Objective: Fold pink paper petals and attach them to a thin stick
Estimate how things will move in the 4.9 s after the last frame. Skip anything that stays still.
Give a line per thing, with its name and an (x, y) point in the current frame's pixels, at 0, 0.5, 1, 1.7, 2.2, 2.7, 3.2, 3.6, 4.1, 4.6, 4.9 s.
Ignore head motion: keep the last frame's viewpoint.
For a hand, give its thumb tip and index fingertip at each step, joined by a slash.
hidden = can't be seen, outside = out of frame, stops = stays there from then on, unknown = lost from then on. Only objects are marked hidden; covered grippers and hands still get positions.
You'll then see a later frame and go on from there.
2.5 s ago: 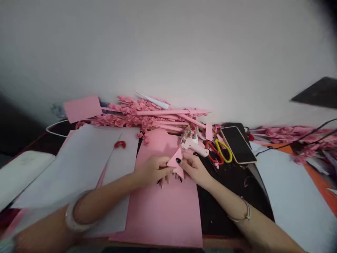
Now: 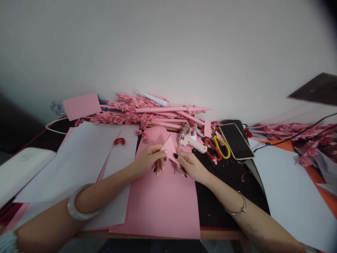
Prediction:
small pink paper square: (170, 150) (170, 150) (176, 168) (175, 168) (173, 158) (173, 157) (176, 155) (173, 160) (170, 159) (172, 161) (175, 167)
left hand: (170, 152)/(164, 159) (168, 150)/(161, 159) (174, 171)/(170, 175) (173, 170)/(165, 174) (171, 158)/(165, 164) (170, 155)/(164, 162) (175, 163)/(170, 171) (174, 167)/(165, 179) (166, 166)/(155, 173) (165, 171)/(156, 173) (172, 179)/(157, 174)
right hand: (175, 155)/(179, 167) (174, 159)/(180, 171) (177, 159)/(178, 168) (182, 150)/(183, 163) (175, 158)/(182, 165) (172, 170)/(175, 173) (174, 167)/(177, 175) (179, 159)/(184, 170) (185, 144)/(185, 156) (181, 158)/(181, 158) (182, 163)/(178, 158)

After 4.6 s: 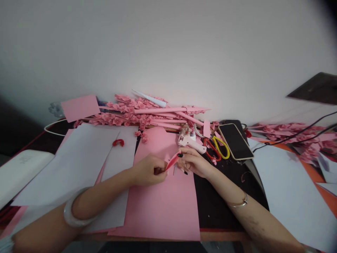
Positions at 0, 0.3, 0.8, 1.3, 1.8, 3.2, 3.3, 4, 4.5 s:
small pink paper square: (172, 162) (174, 167) (172, 159) (171, 156) (171, 154) (168, 152) (168, 151) (173, 159) (175, 162)
left hand: (165, 172)/(155, 174) (172, 180)/(157, 175) (168, 160)/(158, 172) (173, 160)/(174, 168) (172, 156)/(176, 155) (172, 157)/(178, 155) (173, 158)/(179, 155) (174, 164)/(177, 163) (174, 169)/(177, 166)
right hand: (180, 158)/(180, 158) (181, 163)/(177, 159) (177, 160)/(176, 157) (178, 155)/(174, 160) (183, 158)/(173, 147) (176, 165)/(168, 148) (176, 165)/(167, 148) (178, 154)/(178, 156) (176, 159)/(185, 163)

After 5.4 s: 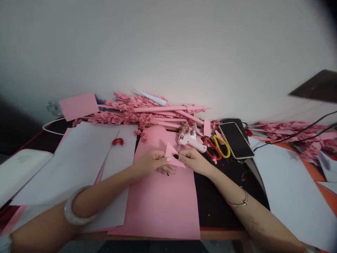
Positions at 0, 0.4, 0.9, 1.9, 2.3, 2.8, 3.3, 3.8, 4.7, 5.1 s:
small pink paper square: (173, 157) (170, 152) (175, 166) (176, 175) (176, 168) (171, 152) (170, 154) (173, 154) (169, 158) (169, 156)
left hand: (173, 159)/(173, 166) (172, 155)/(169, 161) (175, 168)/(168, 175) (176, 177)/(162, 178) (176, 168)/(166, 174) (171, 150)/(170, 159) (172, 156)/(173, 154) (171, 155)/(173, 154) (169, 157)/(173, 154) (167, 155)/(171, 153)
right hand: (175, 155)/(186, 164) (175, 161)/(186, 165) (176, 165)/(184, 166) (175, 163)/(183, 164) (182, 147)/(181, 159) (175, 160)/(171, 147) (178, 156)/(170, 148) (177, 153)/(181, 164) (177, 156)/(172, 152) (176, 155)/(171, 151)

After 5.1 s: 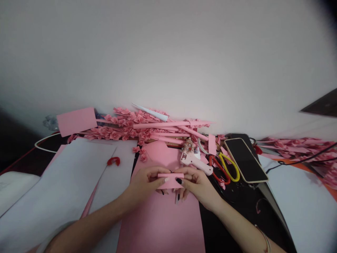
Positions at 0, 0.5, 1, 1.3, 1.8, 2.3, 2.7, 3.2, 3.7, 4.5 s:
small pink paper square: (171, 181) (171, 181) (171, 181) (171, 181) (172, 181) (172, 181) (172, 182) (172, 182) (171, 186) (175, 202)
left hand: (168, 179)/(172, 175) (168, 179)/(174, 173) (168, 179)/(175, 174) (168, 179)/(175, 173) (168, 179)/(175, 174) (167, 182)/(173, 175) (166, 183)/(173, 175) (166, 184)/(173, 178) (167, 186)/(166, 192) (171, 202)/(170, 209)
right hand: (178, 180)/(172, 174) (177, 181)/(171, 173) (177, 181)/(171, 171) (177, 181)/(170, 171) (177, 181)/(171, 171) (178, 180)/(172, 171) (177, 182)/(172, 172) (177, 182)/(172, 175) (175, 184)/(173, 181) (174, 191)/(189, 199)

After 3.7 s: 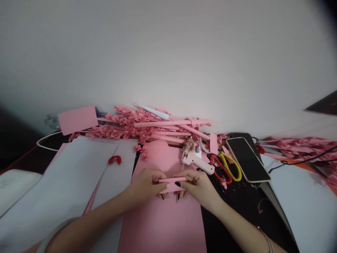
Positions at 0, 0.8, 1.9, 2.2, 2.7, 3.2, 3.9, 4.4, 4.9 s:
small pink paper square: (172, 185) (176, 201) (172, 195) (172, 192) (177, 190) (176, 182) (176, 177) (176, 178) (176, 181)
left hand: (168, 185)/(167, 191) (172, 201)/(171, 208) (172, 185)/(159, 196) (171, 180)/(152, 192) (175, 204)/(180, 181) (174, 193)/(174, 176) (174, 187)/(174, 176) stops
right hand: (176, 183)/(174, 180) (175, 190)/(190, 198) (176, 186)/(184, 196) (178, 184)/(186, 194) (180, 180)/(187, 191) (178, 194)/(177, 184) (178, 187)/(178, 185) (187, 177)/(179, 181) (186, 182)/(181, 186)

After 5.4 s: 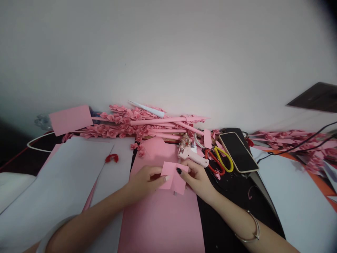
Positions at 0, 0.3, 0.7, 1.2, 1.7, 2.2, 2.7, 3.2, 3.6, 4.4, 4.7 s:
right hand: (178, 170)/(181, 174) (176, 173)/(173, 177) (179, 172)/(172, 171) (181, 170)/(171, 169) (174, 174)/(170, 169) (172, 175)/(169, 170) (175, 172)/(169, 167) stops

